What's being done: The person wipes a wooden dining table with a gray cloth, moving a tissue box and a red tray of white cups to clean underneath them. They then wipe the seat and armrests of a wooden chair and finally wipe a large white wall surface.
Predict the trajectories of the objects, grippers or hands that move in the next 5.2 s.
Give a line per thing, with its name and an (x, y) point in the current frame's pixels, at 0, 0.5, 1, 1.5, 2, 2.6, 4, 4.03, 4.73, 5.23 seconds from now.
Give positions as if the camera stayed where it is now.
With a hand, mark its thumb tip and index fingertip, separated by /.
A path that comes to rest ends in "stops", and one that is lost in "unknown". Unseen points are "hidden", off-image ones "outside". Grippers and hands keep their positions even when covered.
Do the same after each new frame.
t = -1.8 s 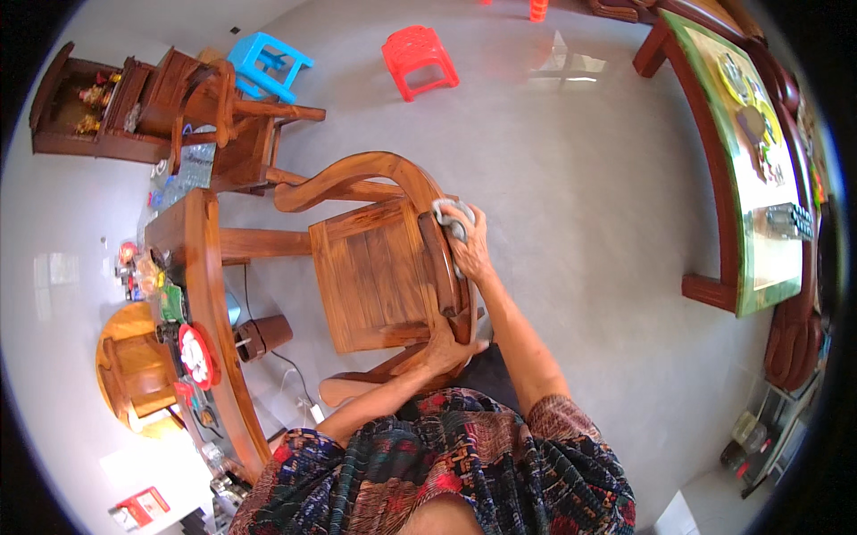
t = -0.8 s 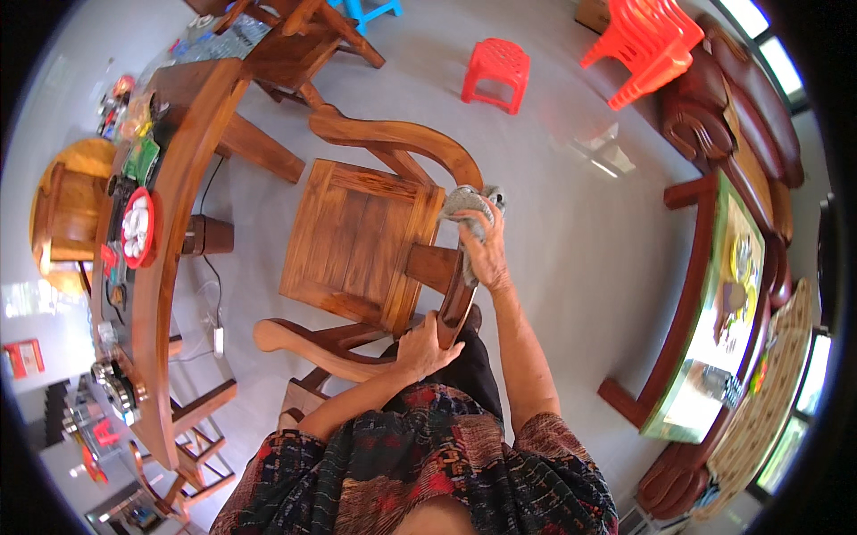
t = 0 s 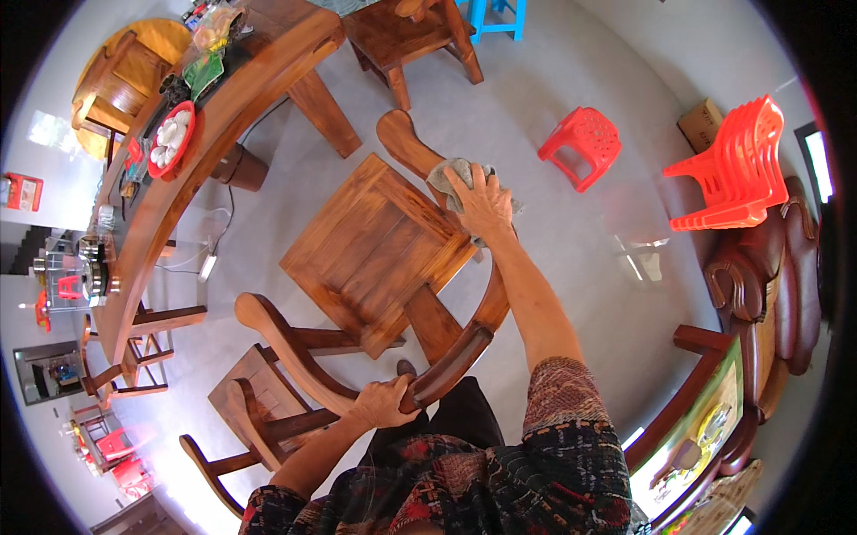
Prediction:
gray cloth: (463, 183) (514, 259) (486, 202) (411, 138) (409, 141) (501, 237) (429, 319) (429, 317) (439, 307) (442, 338)
left hand: (420, 411)/(410, 376) (425, 401)/(413, 372) (419, 411)/(408, 384) (425, 416)/(415, 393) (417, 400)/(407, 396) (423, 398)/(408, 380) (433, 422)/(413, 398) (433, 423)/(414, 398) (432, 421)/(413, 388) (435, 418)/(411, 359)
right hand: (464, 205)/(450, 172) (481, 278)/(525, 240) (473, 225)/(482, 180) (405, 163)/(382, 138) (410, 171)/(394, 134) (490, 275)/(483, 251) (423, 349)/(420, 338) (423, 346)/(419, 334) (433, 330)/(426, 312) (444, 372)/(445, 369)

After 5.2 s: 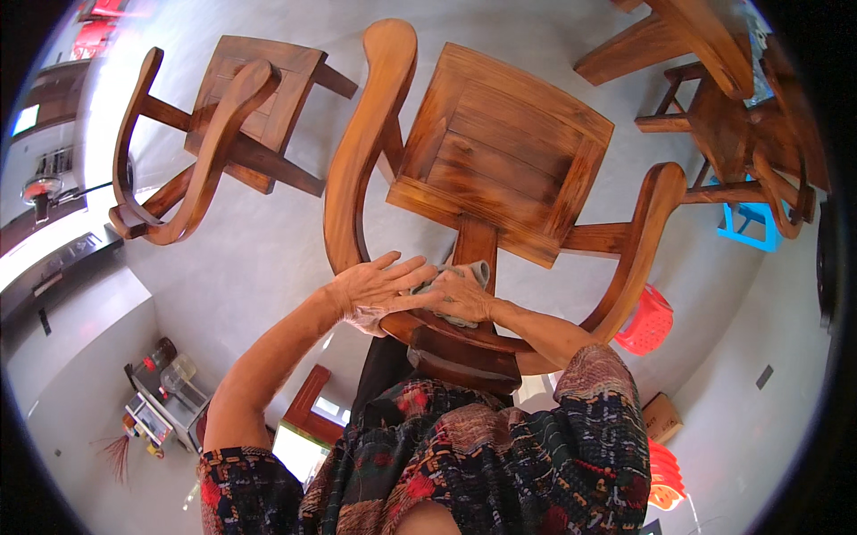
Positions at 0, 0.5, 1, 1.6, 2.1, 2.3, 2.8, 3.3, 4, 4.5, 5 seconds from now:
gray cloth: (459, 288) (474, 235) (449, 212) (390, 160) (409, 54) (416, 46) (401, 82) (366, 186) (425, 282) (597, 327) (641, 213)
left hand: (381, 336)/(442, 294) (384, 337)/(441, 295) (389, 337)/(449, 306) (403, 332)/(449, 308) (405, 329)/(424, 308) (411, 336)/(427, 313) (422, 321)/(439, 296) (383, 316)/(378, 290) (399, 260)/(365, 210) (399, 256)/(362, 212) (446, 316)/(427, 286)
right hand: (429, 310)/(425, 300) (449, 245)/(456, 229) (379, 279)/(381, 290) (385, 163)/(380, 150) (374, 87)/(375, 60) (381, 54)/(389, 28) (378, 109)/(393, 101) (354, 219)/(351, 203) (415, 318)/(404, 307) (566, 336)/(578, 323) (613, 233)/(626, 211)

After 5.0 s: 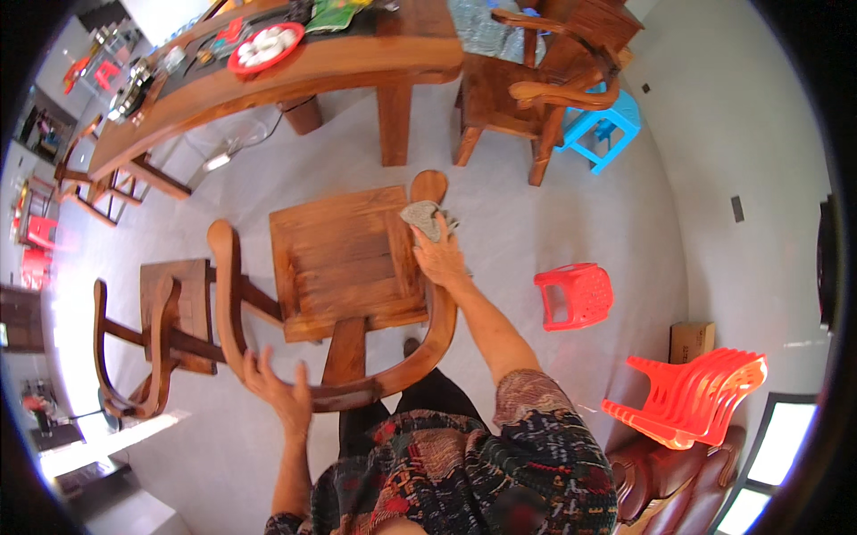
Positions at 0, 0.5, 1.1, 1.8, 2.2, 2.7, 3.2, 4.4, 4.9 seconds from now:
gray cloth: (428, 219) (425, 282) (406, 240) (423, 167) (415, 190) (411, 190) (389, 208) (403, 261) (317, 307)
left hand: (302, 368)/(270, 349) (449, 358)/(421, 323) (445, 353)/(423, 343) (447, 365)/(423, 348) (463, 264)/(415, 258) (449, 232)/(415, 239) (462, 226)/(424, 229) (462, 217)/(425, 222) (441, 215)/(425, 219)
right hand: (418, 250)/(417, 228) (422, 318)/(416, 303) (407, 269)/(398, 264) (419, 187)/(417, 180) (431, 217)/(416, 208) (422, 199)/(418, 198) (413, 218)/(392, 222) (420, 256)/(411, 269) (336, 313)/(325, 321)

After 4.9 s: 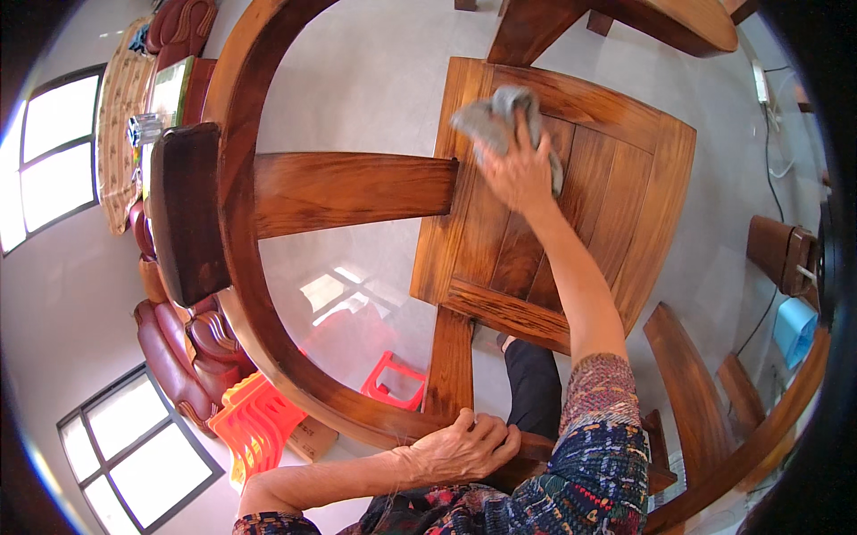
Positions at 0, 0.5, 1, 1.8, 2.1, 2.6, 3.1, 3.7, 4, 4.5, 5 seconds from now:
gray cloth: (506, 130) (422, 277) (654, 234) (523, 362) (537, 475) outside outside (396, 512) (401, 534) outside outside
left hand: (493, 453)/(509, 428) (483, 455)/(501, 428) (460, 468)/(496, 423) (465, 435)/(498, 409) (477, 414)/(503, 381) (495, 362)/(555, 363) (517, 527)/outside outside outside outside outside
right hand: (482, 160)/(476, 136) (422, 306)/(409, 282) (623, 256)/(637, 233) (534, 357)/(543, 336) (515, 474)/(536, 469) (535, 531)/(547, 530) outside (395, 517)/(396, 513) (400, 534)/outside outside outside

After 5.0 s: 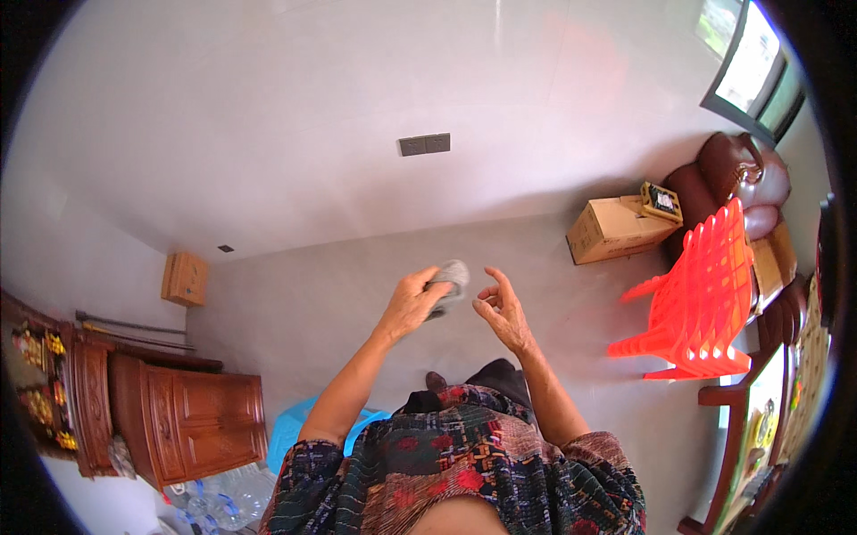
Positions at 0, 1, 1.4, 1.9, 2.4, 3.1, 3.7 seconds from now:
gray cloth: (449, 282) (507, 73) outside outside (622, 12) outside outside
left hand: (445, 283)/(440, 285) (486, 104)/(486, 78) (473, 8)/outside (476, 6)/outside (466, 4)/outside (472, 3)/outside (460, 1)/outside
right hand: (480, 296)/(484, 277) (512, 58)/(501, 55) outside outside outside outside outside

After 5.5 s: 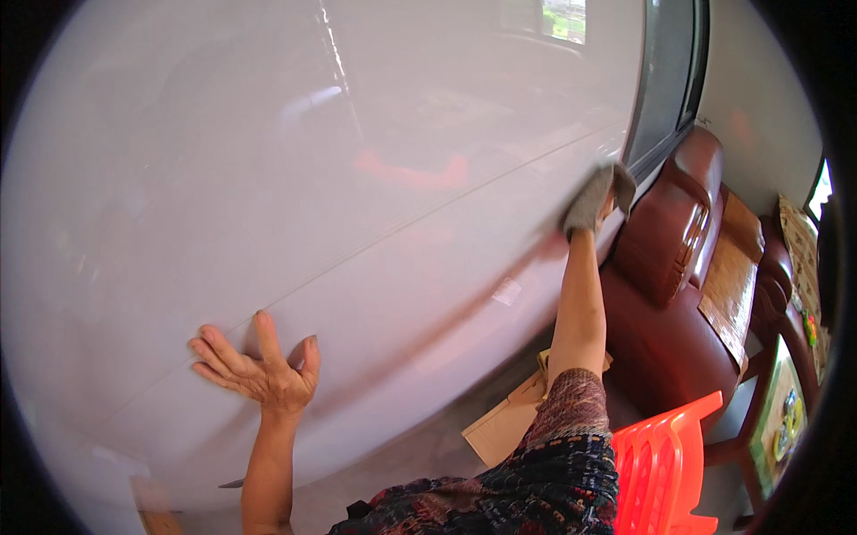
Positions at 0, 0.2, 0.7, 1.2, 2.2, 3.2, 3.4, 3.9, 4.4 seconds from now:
gray cloth: (599, 198) (569, 266) (523, 226) (314, 250) (129, 308) (91, 397) (130, 437) (136, 428) (156, 417)
left hand: (307, 337)/(256, 311) (307, 341)/(252, 314) (321, 335)/(264, 303) (221, 411)/(162, 401) (178, 434)/(141, 433) (192, 431)/(162, 424) (173, 478)/(156, 472) (168, 427)/(144, 425) (172, 383)/(147, 383)
right hand: (591, 172)/(598, 172) (578, 236)/(574, 233) (514, 189)/(543, 186) (238, 255)/(248, 203) (109, 294)/(98, 260) (91, 418)/(73, 403) (134, 452)/(115, 437) (139, 437)/(113, 430) (172, 405)/(140, 394)

